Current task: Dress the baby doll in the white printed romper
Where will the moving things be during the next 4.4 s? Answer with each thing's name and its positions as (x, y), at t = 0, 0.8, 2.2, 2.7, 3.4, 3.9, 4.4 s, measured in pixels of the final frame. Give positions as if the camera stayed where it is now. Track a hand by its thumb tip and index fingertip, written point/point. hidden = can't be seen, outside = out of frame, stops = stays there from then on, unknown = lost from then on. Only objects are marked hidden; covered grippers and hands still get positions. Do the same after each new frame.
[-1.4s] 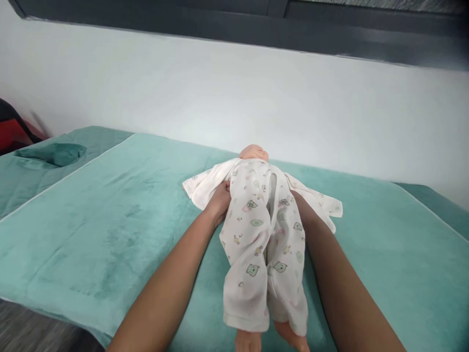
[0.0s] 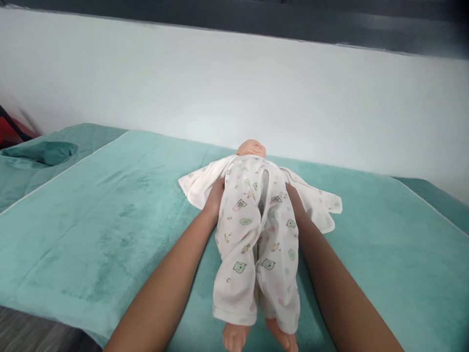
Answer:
baby doll: (251, 150) (254, 153) (263, 161) (263, 161) (263, 161) (261, 152) (261, 151)
white printed baby pants: (258, 235) (254, 233) (256, 255) (256, 250) (255, 248) (255, 235) (262, 243)
right hand: (272, 191)/(270, 192) (285, 223)/(285, 201) outside (294, 342)/(287, 333) (306, 291)/(298, 283) (270, 228)/(264, 228) (265, 243)/(259, 231)

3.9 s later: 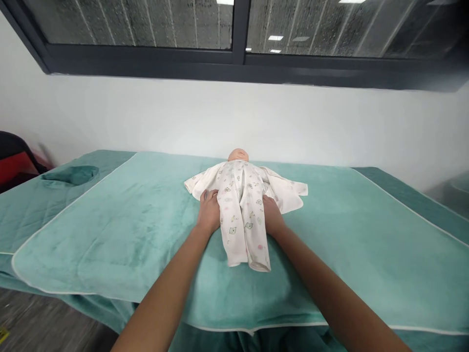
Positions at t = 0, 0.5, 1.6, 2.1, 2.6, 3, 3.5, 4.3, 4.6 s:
white printed romper top: (277, 188) (277, 188) (273, 192) (271, 192) (266, 185) (237, 184) (237, 188) (240, 191) (239, 194)
white printed baby pants: (243, 213) (246, 214) (242, 231) stops
left hand: (224, 207)/(228, 201) (230, 205)/(229, 203) (200, 203)/(202, 201) (198, 196)/(195, 196) (195, 195)/(192, 196) (197, 198)/(196, 194) (241, 202)/(249, 196) (229, 160)/(233, 162) (236, 159)/(236, 165)
right hand: (254, 209)/(250, 211) (250, 218)/(246, 212) (289, 205)/(291, 199) (278, 183)/(281, 187) (257, 163)/(261, 169) (238, 166)/(242, 171) (245, 168)/(246, 170) (242, 162)/(247, 166) (240, 159)/(240, 164)

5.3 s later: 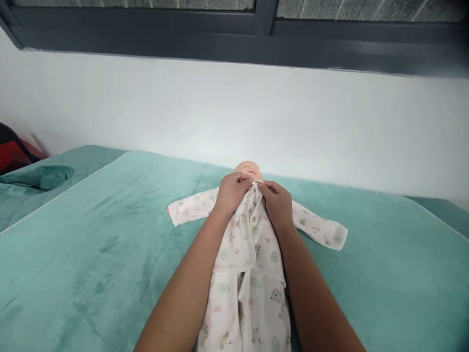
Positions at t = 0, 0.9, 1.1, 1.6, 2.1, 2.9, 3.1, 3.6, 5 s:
left hand: (251, 182)/(254, 186) (253, 179)/(250, 185) (250, 182)/(250, 185) (246, 183)/(248, 182) (249, 195)/(251, 201) (252, 192)/(252, 195) (253, 191)/(250, 194) (253, 197)/(248, 192) (246, 225)/(244, 227)
right hand: (260, 184)/(256, 187) (252, 191)/(246, 195) (251, 193)/(244, 193) (255, 189)/(251, 190) (253, 199)/(267, 211) (254, 196)/(252, 198) (256, 196)/(251, 198) (251, 204)/(250, 196) (252, 223)/(261, 234)

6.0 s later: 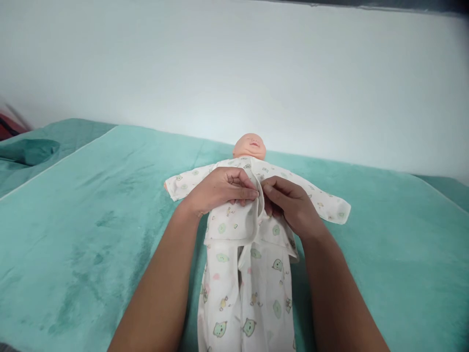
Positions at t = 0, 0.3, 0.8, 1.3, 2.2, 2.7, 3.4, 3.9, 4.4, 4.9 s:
left hand: (262, 195)/(252, 195) (262, 195)/(251, 194) (260, 194)/(251, 191) (254, 192)/(252, 186) (255, 191)/(254, 187) (252, 194)/(255, 189) (256, 192)/(254, 191) (258, 194)/(256, 194) (259, 188)/(254, 190) (246, 174)/(233, 180)
right hand: (262, 187)/(264, 200) (257, 203)/(260, 197) (254, 203)/(261, 197) (253, 210)/(264, 216) (250, 210)/(266, 223) (252, 197)/(262, 216) (258, 196)/(260, 213) (258, 195)/(261, 210) (253, 202)/(259, 204) (263, 183)/(261, 172)

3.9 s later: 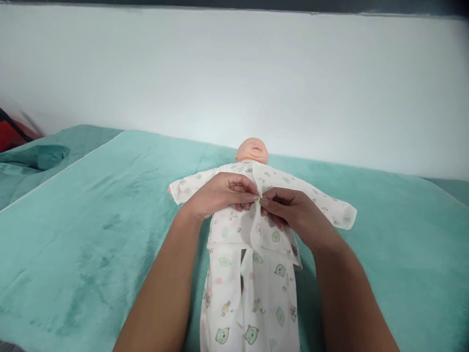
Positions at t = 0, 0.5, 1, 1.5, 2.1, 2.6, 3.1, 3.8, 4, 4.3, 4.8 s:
white printed romper top: (251, 212) (251, 212) (249, 209) (249, 208) (251, 209) (251, 208) (253, 208) (253, 202) stops
left hand: (260, 198)/(259, 199) (261, 193)/(256, 195) (249, 178)/(235, 184) (238, 173)/(228, 182) (255, 172)/(261, 165) (255, 173)/(260, 166) (245, 169)/(249, 162) (180, 197)/(174, 183) (176, 197)/(175, 188) (166, 188)/(169, 178) (191, 205)/(190, 189)
right hand: (261, 199)/(264, 214) (256, 207)/(262, 208) (266, 187)/(263, 176) (264, 189)/(260, 176) (261, 183)/(253, 172) (260, 172)/(252, 166) (266, 170)/(259, 166) (315, 203)/(315, 193) (338, 211)/(348, 208) (340, 205)/(336, 201) (299, 238)/(300, 210)

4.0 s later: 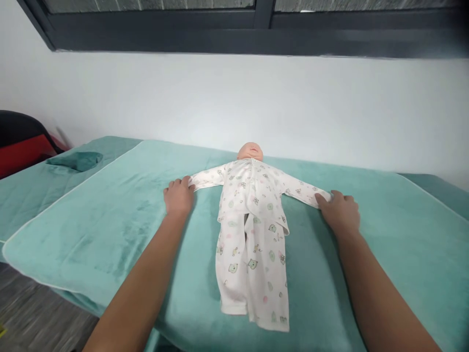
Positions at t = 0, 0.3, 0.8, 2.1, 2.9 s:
left hand: (192, 186)/(190, 180) (184, 180)/(186, 173) (203, 190)/(202, 181) (208, 314)/(219, 292) (199, 253)/(200, 241)
right hand: (319, 195)/(329, 194) (322, 192)/(320, 190) (283, 206)/(284, 188) (242, 343)/(231, 332) (324, 305)/(318, 301)

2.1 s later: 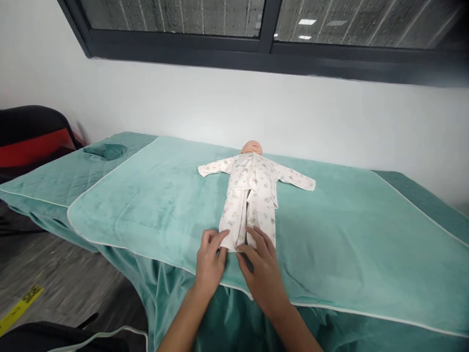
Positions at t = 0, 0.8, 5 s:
left hand: (223, 244)/(230, 232) (216, 209)/(216, 204) (240, 211)/(245, 199)
right hand: (246, 256)/(239, 249) (297, 235)/(293, 236) (343, 203)/(338, 194)

